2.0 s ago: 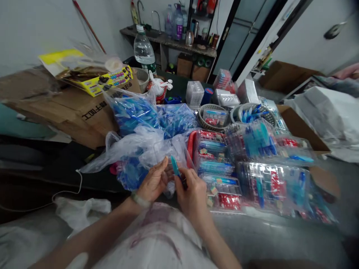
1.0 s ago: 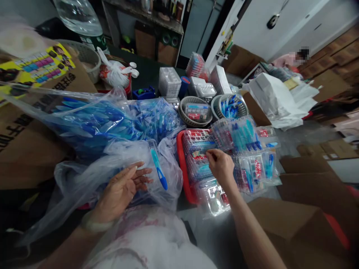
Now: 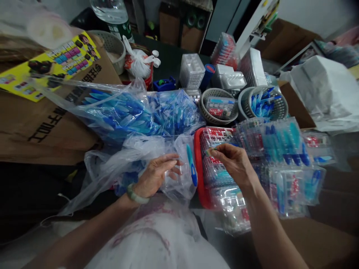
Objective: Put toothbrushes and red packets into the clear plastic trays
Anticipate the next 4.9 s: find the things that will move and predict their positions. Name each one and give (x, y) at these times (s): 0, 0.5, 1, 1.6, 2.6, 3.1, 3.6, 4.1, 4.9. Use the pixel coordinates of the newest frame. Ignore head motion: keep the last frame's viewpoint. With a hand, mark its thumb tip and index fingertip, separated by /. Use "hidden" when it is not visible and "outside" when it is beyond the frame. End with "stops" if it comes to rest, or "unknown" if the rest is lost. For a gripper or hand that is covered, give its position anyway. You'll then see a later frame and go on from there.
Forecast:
clear plastic blister tray: (179, 166) (178, 172) (177, 172) (179, 173) (181, 168) (184, 167) (187, 173) (188, 168) (189, 166)
blue and turquoise toothbrush-like pen: (192, 165) (194, 184) (194, 185) (195, 179) (193, 170) (196, 170) (201, 182) (200, 174) (201, 171)
small striped eraser: (209, 152) (177, 152) (174, 150) (177, 151) (172, 147) (176, 147) (181, 151) (180, 150) (180, 146)
small striped eraser: hidden hidden hidden hidden (225, 156) (207, 153) (185, 150) (182, 150) (183, 146)
left hand: (176, 162)/(180, 157) (183, 175)/(186, 173) (179, 176)/(183, 169) (180, 176)/(184, 169) (177, 170)/(180, 163) (182, 170)/(186, 164) (186, 176)/(190, 170) (184, 173)/(188, 167) (186, 169)/(189, 162)
right hand: (211, 151)/(212, 155) (178, 149)/(181, 153) (176, 147)/(178, 151) (179, 149)/(183, 152) (226, 154)/(227, 155) (227, 154)/(226, 155) (188, 149)/(186, 154) (212, 142)/(210, 142) unknown

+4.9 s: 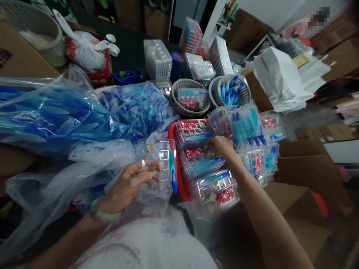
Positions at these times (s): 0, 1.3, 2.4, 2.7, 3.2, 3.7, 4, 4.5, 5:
clear plastic blister tray: (159, 169) (158, 156) (154, 173) (148, 172) (121, 147) (159, 159) (182, 173) (196, 176) (188, 185)
blue and turquoise toothbrush-like pen: (173, 171) (171, 158) (169, 184) (157, 168) (140, 144) (175, 162) (191, 183) (203, 189) (196, 199)
small striped eraser: (147, 149) (147, 140) hidden hidden hidden hidden hidden hidden hidden
small striped eraser: (150, 148) (150, 139) hidden hidden hidden hidden hidden hidden hidden
small striped eraser: hidden (210, 153) (146, 149) (141, 149) (97, 130) (148, 135) (181, 142) (206, 148) (199, 154)
left hand: (155, 173)/(159, 165) (156, 159)/(157, 155) (151, 174)/(159, 168) (146, 175)/(154, 173) (120, 154)/(122, 145) (155, 159)/(159, 152) (177, 167)/(183, 160) (180, 161)/(184, 154) (175, 178)/(176, 169)

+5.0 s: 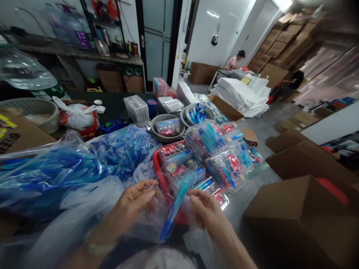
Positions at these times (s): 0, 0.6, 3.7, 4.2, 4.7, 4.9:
clear plastic blister tray: (167, 196) (169, 196) (277, 206) (279, 213) (264, 194) (264, 207)
blue and turquoise toothbrush-like pen: (176, 206) (180, 196) (277, 199) (278, 205) (270, 191) (273, 206)
small striped eraser: (172, 168) (159, 168) (256, 194) (258, 202) (247, 176) (245, 183)
small striped eraser: hidden hidden hidden hidden (262, 145) (261, 179)
left hand: (155, 192)/(157, 186) (163, 208)/(155, 194) (293, 212)/(270, 223) (296, 224)/(271, 232) (271, 200)/(244, 194) (264, 213)/(238, 200)
right hand: (191, 195)/(187, 198) (259, 212)/(238, 201) unknown

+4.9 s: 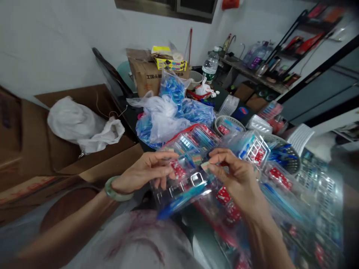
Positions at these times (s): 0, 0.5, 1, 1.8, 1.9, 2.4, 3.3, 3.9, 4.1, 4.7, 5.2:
clear plastic blister tray: (179, 184) (147, 159) (159, 152) (174, 125) (173, 116) (173, 98) (196, 119) (190, 119) stops
blue and turquoise toothbrush-like pen: (183, 200) (144, 171) (156, 163) (167, 132) (165, 121) (167, 103) (189, 122) (182, 122) (181, 122) stops
small striped eraser: (206, 167) (172, 145) (179, 136) (192, 122) (189, 113) (186, 96) (209, 117) (204, 119) stops
left hand: (173, 170)/(180, 156) (147, 145)/(161, 139) (154, 139)/(163, 133) (172, 112)/(178, 114) (170, 104)/(176, 106) (170, 89)/(175, 90) (194, 108)/(196, 109) (189, 108)/(190, 109) (187, 107)/(190, 108) stops
right hand: (210, 165)/(208, 165) (176, 142)/(179, 140) (180, 135)/(182, 129) (192, 120)/(197, 123) (193, 112)/(200, 115) (198, 131)/(203, 136) (180, 164)/(181, 163) (184, 148)/(183, 150) (173, 149)/(171, 150) (171, 152)/(175, 149) (174, 150)/(172, 150)

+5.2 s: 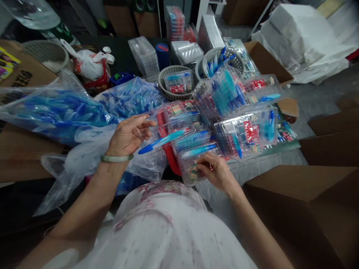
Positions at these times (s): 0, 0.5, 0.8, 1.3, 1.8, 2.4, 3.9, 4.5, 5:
clear plastic blister tray: (163, 127) (162, 129) (161, 130) (160, 130) (157, 131) (157, 131) (122, 120) (155, 133) (164, 136)
blue and turquoise toothbrush-like pen: (162, 140) (161, 143) (160, 144) (159, 144) (155, 146) (155, 146) (125, 135) (157, 146) (166, 150)
small striped eraser: (176, 109) (175, 111) (173, 111) (172, 112) (168, 113) (167, 115) (125, 98) (161, 110) hidden
small striped eraser: hidden hidden hidden hidden hidden (193, 176) (195, 140) (179, 126) (168, 117)
left hand: (145, 120)/(148, 118) (143, 122)/(146, 120) (142, 123)/(145, 120) (140, 123)/(144, 121) (135, 125)/(140, 122) (135, 126)/(140, 124) (97, 115)/(99, 114) (132, 120)/(134, 118) (142, 124)/(144, 123)
right hand: (199, 164)/(198, 167) (199, 172)/(195, 175) (199, 173)/(197, 176) (201, 165)/(200, 163) (204, 158)/(204, 162) (203, 174)/(191, 172) (196, 137)/(199, 138) (179, 124)/(185, 125) (172, 116)/(178, 119)

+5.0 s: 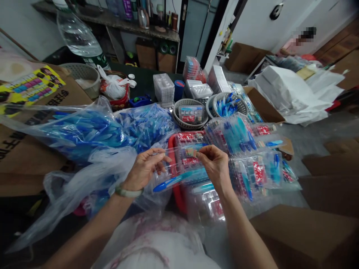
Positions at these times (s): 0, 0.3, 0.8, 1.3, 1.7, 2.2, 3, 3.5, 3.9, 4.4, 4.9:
clear plastic blister tray: (176, 164) (177, 169) (176, 174) (178, 173) (178, 176) (184, 148) (194, 141) stops
blue and turquoise toothbrush-like pen: (176, 180) (176, 185) (176, 191) (170, 193) (168, 195) (184, 158) (195, 148) stops
small striped eraser: (191, 152) (193, 156) (192, 160) (191, 159) (184, 161) hidden hidden hidden hidden hidden hidden
crumpled translucent white plastic bag: (101, 173) (101, 173) (101, 173) (101, 173) (101, 173) (101, 173) (101, 173) (101, 173) (112, 186) (104, 194) (100, 185)
left hand: (164, 155)/(164, 152) (165, 158)/(165, 156) (167, 163)/(167, 160) (165, 163)/(165, 159) (158, 168)/(159, 165) (168, 141)/(166, 139) (183, 138)/(184, 135) (182, 138)/(181, 133) (151, 171)/(147, 155) (137, 172)/(139, 166) (167, 177)/(170, 177)
right hand: (195, 153)/(199, 155) (198, 154)/(200, 156) (196, 157)/(195, 160) (171, 196)/(174, 194) (178, 193)/(175, 193) (215, 186)/(213, 181) (226, 187)/(221, 183) (221, 187)/(217, 184) unknown

